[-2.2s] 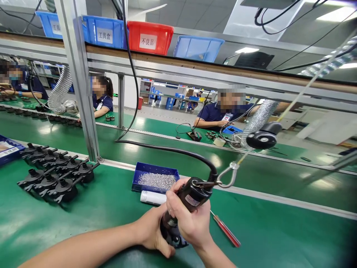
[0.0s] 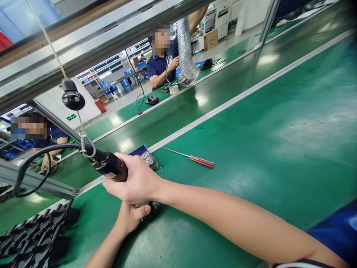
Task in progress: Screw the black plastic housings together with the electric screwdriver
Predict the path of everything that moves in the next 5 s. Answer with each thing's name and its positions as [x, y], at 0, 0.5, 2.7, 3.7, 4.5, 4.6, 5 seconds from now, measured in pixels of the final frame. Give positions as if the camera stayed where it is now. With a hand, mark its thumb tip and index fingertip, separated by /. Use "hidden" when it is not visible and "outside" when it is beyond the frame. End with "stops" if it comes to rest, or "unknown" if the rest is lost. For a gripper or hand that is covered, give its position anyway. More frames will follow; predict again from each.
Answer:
black electric screwdriver: [116, 168] [117, 171] [129, 194] [141, 188] [139, 186] [140, 186] [137, 188]
black plastic housing: [147, 211] [148, 211] [151, 218] [172, 228] stops
left hand: [173, 201]/[173, 186] [174, 202]/[174, 188] [186, 225]/[174, 181] [200, 240]/[181, 188] [200, 243]/[181, 186] [200, 242]/[181, 186] [199, 241]/[182, 189]
right hand: [128, 184]/[138, 177] [126, 185]/[135, 177] [127, 194]/[136, 191] [137, 189]/[141, 183] [133, 187]/[139, 179] [133, 186]/[140, 178] [131, 188]/[138, 181]

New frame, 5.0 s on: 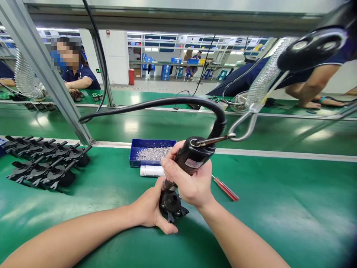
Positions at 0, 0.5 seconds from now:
black electric screwdriver: [189, 162] [204, 164]
left hand: [197, 232]/[197, 183] [194, 240]/[193, 181]
right hand: [182, 157]/[191, 155] [205, 151]/[214, 147]

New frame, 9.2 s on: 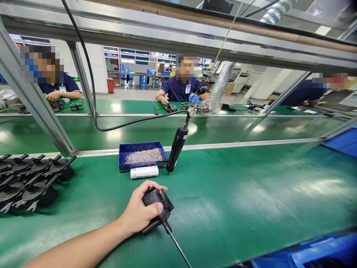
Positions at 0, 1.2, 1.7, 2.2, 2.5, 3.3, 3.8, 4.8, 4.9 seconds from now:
black plastic housing: [157, 206] [151, 206] [136, 184] [152, 207] [155, 216] [142, 202] [142, 202] [147, 189] [147, 189]
left hand: [185, 202]/[181, 189] [181, 199]/[171, 192] [163, 169]/[159, 166] [201, 234]/[193, 225] [178, 203]/[186, 205] [162, 173]/[165, 168] [161, 172]/[165, 170] [167, 189]/[166, 172] [167, 187]/[165, 172]

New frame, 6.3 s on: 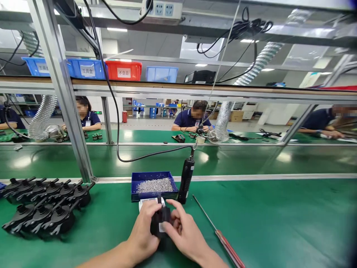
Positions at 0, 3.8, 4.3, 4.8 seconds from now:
black electric screwdriver: [186, 180] [173, 194] [168, 200] [169, 204]
black plastic housing: [160, 221] [168, 259] [165, 254] [164, 250]
left hand: [181, 223]/[183, 206] [178, 191]/[177, 195] [181, 233]/[175, 233] [190, 239]/[178, 236]
right hand: [184, 221]/[184, 202] [181, 175]/[185, 178] [174, 184]/[178, 184] [181, 196]/[180, 190]

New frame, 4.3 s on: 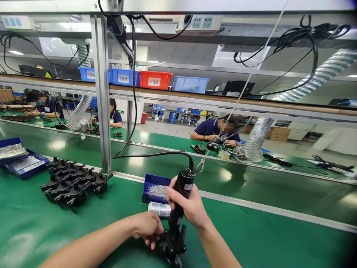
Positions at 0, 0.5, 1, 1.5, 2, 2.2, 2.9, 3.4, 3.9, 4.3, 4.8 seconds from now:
black electric screwdriver: [180, 199] [181, 203] [182, 201] [181, 199] [183, 198] [184, 197] [182, 196] [189, 198] [180, 190] [187, 201] [186, 200]
black plastic housing: [172, 245] [173, 240] [175, 235] [173, 233] [174, 231] [175, 232] [183, 240] [183, 240] [183, 240] [185, 243] [181, 241]
left hand: [185, 235]/[180, 233] [195, 243]/[183, 237] [195, 242]/[186, 228] [193, 240]/[186, 230] [191, 238]/[185, 227] [191, 238]/[183, 224] [190, 219]/[189, 215] unknown
right hand: [188, 186]/[191, 188] [194, 199]/[193, 193] [193, 195]/[196, 189] [192, 188]/[195, 186] [192, 184]/[197, 183] [193, 182]/[197, 184] [190, 181]/[193, 178] [197, 186]/[199, 178] [190, 182]/[194, 181] [199, 184]/[201, 178] [197, 186]/[198, 178]

